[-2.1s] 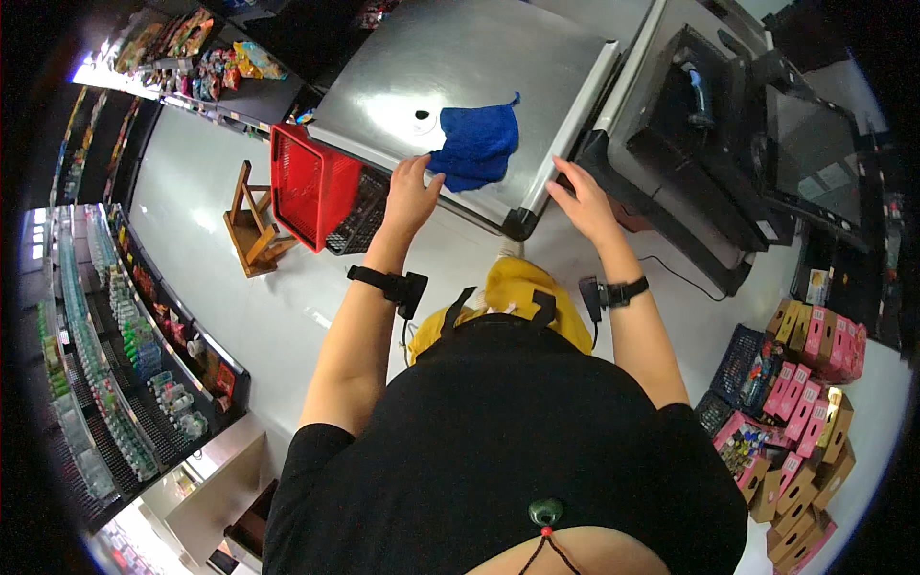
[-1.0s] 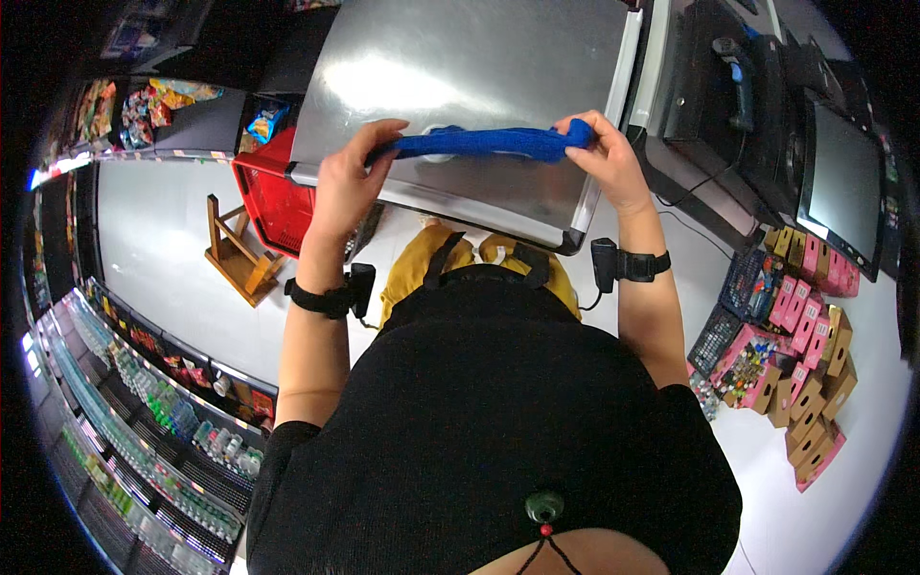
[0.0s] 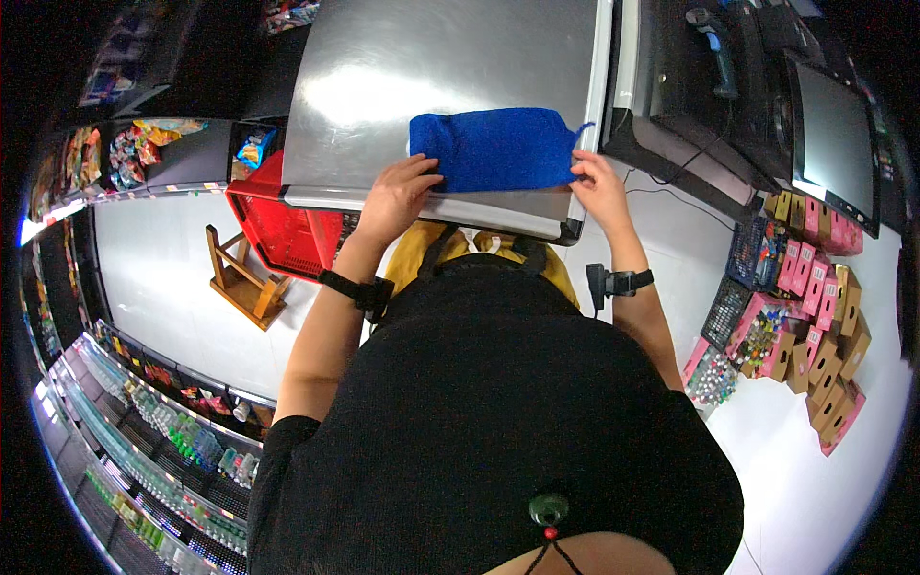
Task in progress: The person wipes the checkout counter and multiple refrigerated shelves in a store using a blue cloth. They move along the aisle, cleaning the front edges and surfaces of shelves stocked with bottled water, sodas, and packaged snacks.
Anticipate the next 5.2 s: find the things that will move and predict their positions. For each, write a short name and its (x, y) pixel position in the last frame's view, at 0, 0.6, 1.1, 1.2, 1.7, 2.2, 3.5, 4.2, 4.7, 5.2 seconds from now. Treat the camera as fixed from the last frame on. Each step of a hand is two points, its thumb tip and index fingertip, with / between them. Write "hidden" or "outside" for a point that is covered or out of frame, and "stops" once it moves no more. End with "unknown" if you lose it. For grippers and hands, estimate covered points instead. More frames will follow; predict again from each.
blue cleaning cloth: (496, 149) (492, 149) (492, 142) (493, 130) (494, 127) (497, 128) (498, 138) (497, 133) (485, 130) (454, 128)
left hand: (427, 187)/(438, 175) (419, 176)/(405, 175) (389, 109)/(386, 117) (387, 94)/(381, 104) (411, 152)/(410, 131) (406, 147)/(408, 131) (428, 156)/(437, 115) (455, 172)/(471, 132) (454, 165)/(461, 131) (429, 146)/(427, 109)
right hand: (572, 183)/(573, 173) (557, 169)/(566, 161) (590, 139)/(599, 126) (595, 125)/(602, 113) (564, 164)/(570, 160) (565, 153)/(575, 152) (572, 121)/(583, 112) (563, 159)/(579, 159) (543, 134)/(561, 136) (515, 151)/(528, 117)

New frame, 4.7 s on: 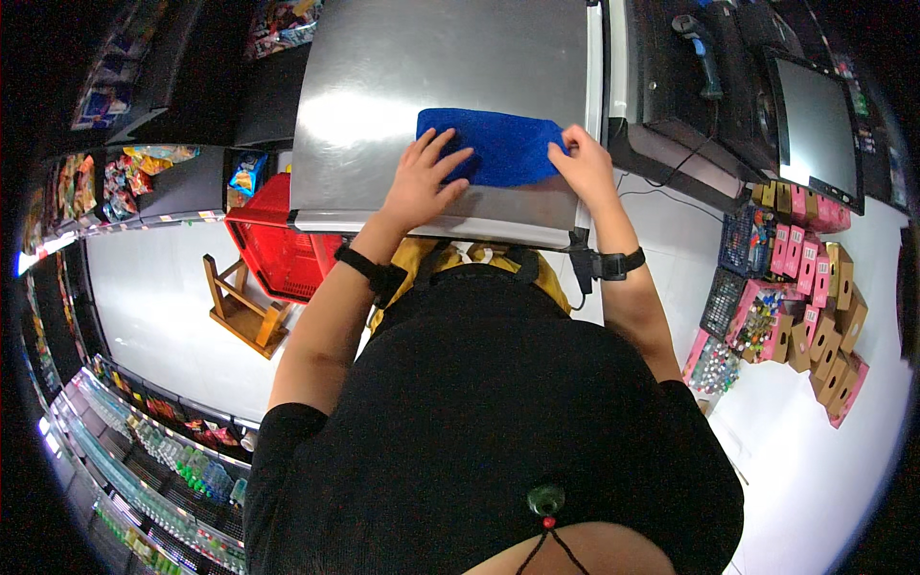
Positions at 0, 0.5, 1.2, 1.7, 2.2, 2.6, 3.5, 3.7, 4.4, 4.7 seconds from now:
blue cleaning cloth: (490, 147) (460, 145) (356, 135) (327, 106) (333, 133) (353, 165) (313, 108) (326, 73) outside outside
left hand: (461, 182)/(466, 149) (437, 165)/(433, 128) (389, 151)/(374, 117) (363, 107)/(333, 84) (369, 149)/(353, 113) (389, 182)/(376, 147) (344, 96)/(312, 84) (364, 60)/(328, 49) outside outside
right hand: (546, 148)/(563, 148) (519, 165)/(530, 132) (560, 170)/(563, 142) (561, 172)/(564, 144) (561, 174)/(565, 146) (556, 172)/(559, 144) (550, 177)/(552, 148) (551, 180)/(552, 151) (548, 190)/(551, 161) unknown

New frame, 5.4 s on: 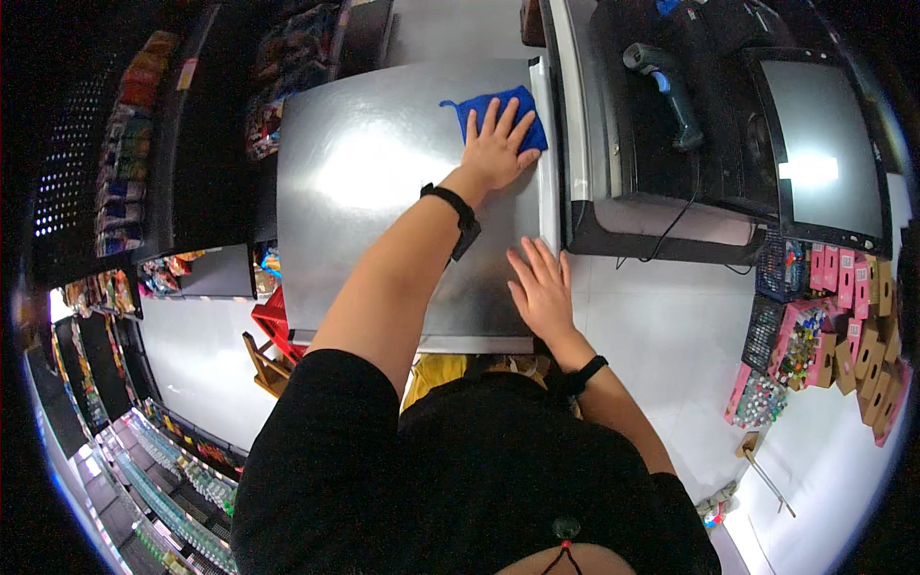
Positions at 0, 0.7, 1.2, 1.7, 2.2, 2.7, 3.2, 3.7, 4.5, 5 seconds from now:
blue cleaning cloth: (502, 122) (314, 192) (378, 186) (489, 246) (324, 240) (312, 285) (379, 298) (517, 322) (400, 491) (339, 521)
left hand: (536, 152)/(530, 113) (344, 199)/(325, 174) (417, 199)/(395, 169) (509, 284)/(521, 248) (351, 246)/(329, 220) (339, 285)/(313, 263) (394, 310)/(378, 287) (523, 339)/(523, 321) (393, 502)/(383, 484) (400, 572)/(396, 565)
right hand: (512, 282)/(512, 254) (521, 270)/(517, 246) (522, 269)/(518, 245) (530, 262)/(535, 232) (532, 258)/(540, 229) (531, 255)/(542, 227) (513, 264)/(518, 235) (533, 279)/(526, 256) (395, 491)/(381, 480) (317, 526)/(322, 519)

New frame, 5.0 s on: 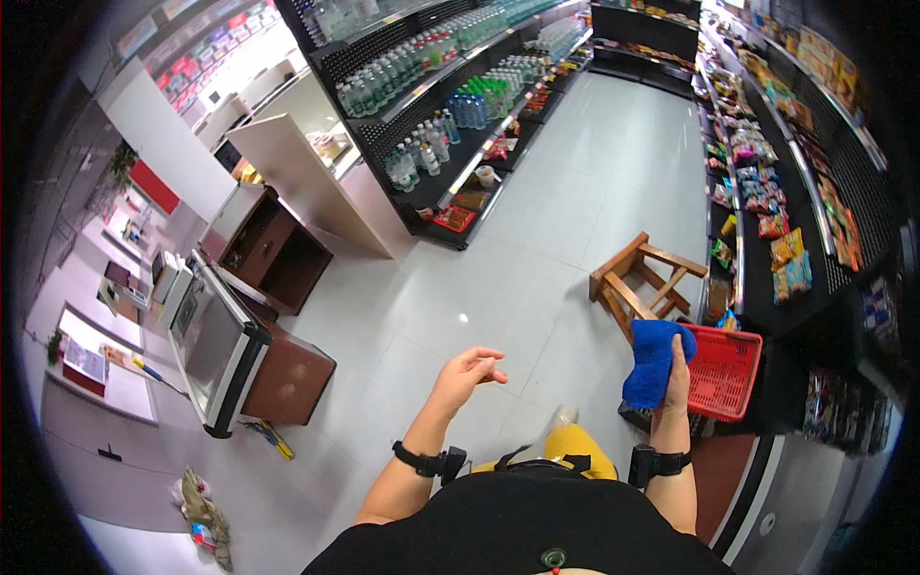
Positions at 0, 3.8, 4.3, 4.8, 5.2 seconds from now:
blue cleaning cloth: (655, 361) (415, 98) (413, 100) (389, 129) (412, 108)
left hand: (493, 360)/(503, 358) (432, 8)/(430, 5) (374, 92)/(365, 99) (378, 123)/(375, 125) (379, 114)/(378, 114)
right hand: (673, 334)/(656, 331) (427, 103)/(412, 98) (419, 111)/(404, 105) (403, 136)/(385, 134) (424, 112)/(411, 112)

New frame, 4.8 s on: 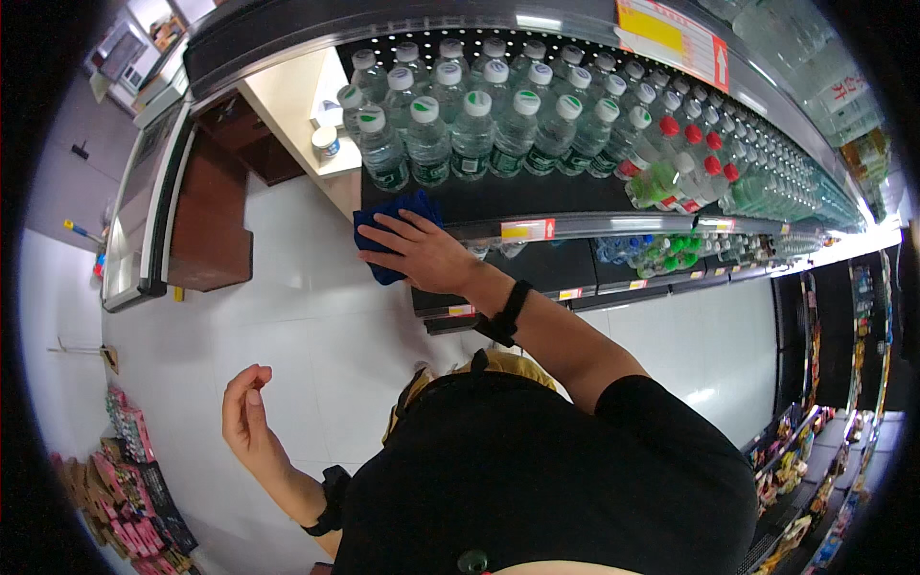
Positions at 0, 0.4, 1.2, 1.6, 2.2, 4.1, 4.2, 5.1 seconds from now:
blue cleaning cloth: (397, 236) (491, 224) (581, 234) (654, 232) (628, 239) (698, 228) (693, 234) (712, 231)
left hand: (249, 385)/(254, 367) (285, 335)/(295, 315) (383, 318)/(389, 302) (414, 352)/(419, 334) (425, 390)/(432, 374) (641, 332)/(641, 317) (645, 332)/(645, 317) (667, 423)/(660, 411)
right hand: (404, 275)/(367, 253) (497, 259)/(474, 238) (582, 268)/(570, 243) (641, 256)/(651, 220) (615, 263)/(622, 228) (694, 248)/(692, 231) (694, 252)/(688, 236) (709, 247)/(708, 230)

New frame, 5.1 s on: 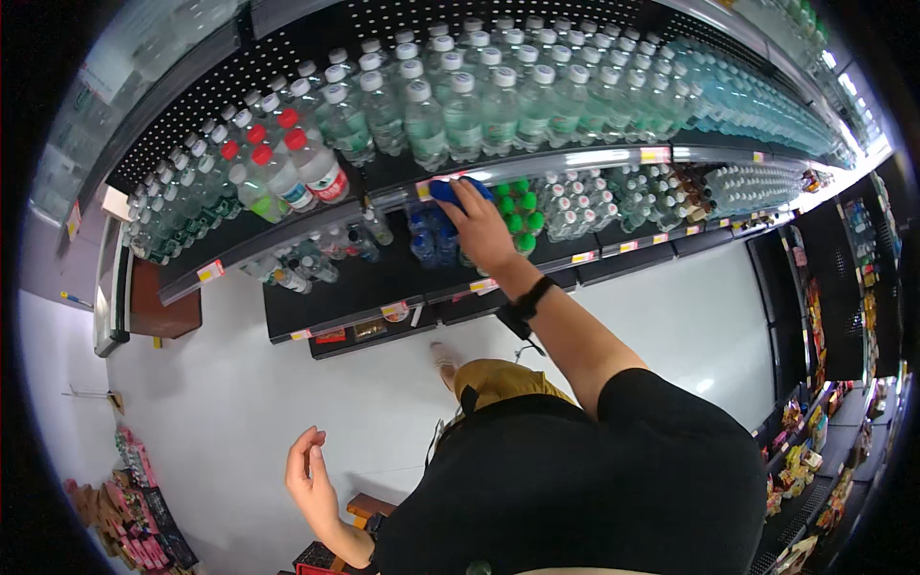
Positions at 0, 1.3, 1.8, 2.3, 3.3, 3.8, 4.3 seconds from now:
blue cleaning cloth: (456, 198) (640, 171) (640, 169) (516, 183) (660, 182) (679, 161) (686, 166)
left hand: (312, 445)/(312, 430) (479, 306)/(479, 288) (449, 333)/(446, 314) (405, 388)/(399, 370) (526, 263)/(529, 244) (567, 244)/(569, 226) (567, 213)/(567, 200)
right hand: (462, 220)/(444, 199) (641, 188)/(631, 161) (630, 184)/(633, 153) (518, 208)/(503, 185) (670, 192)/(666, 160) (669, 183)/(671, 149) (678, 186)/(678, 157)

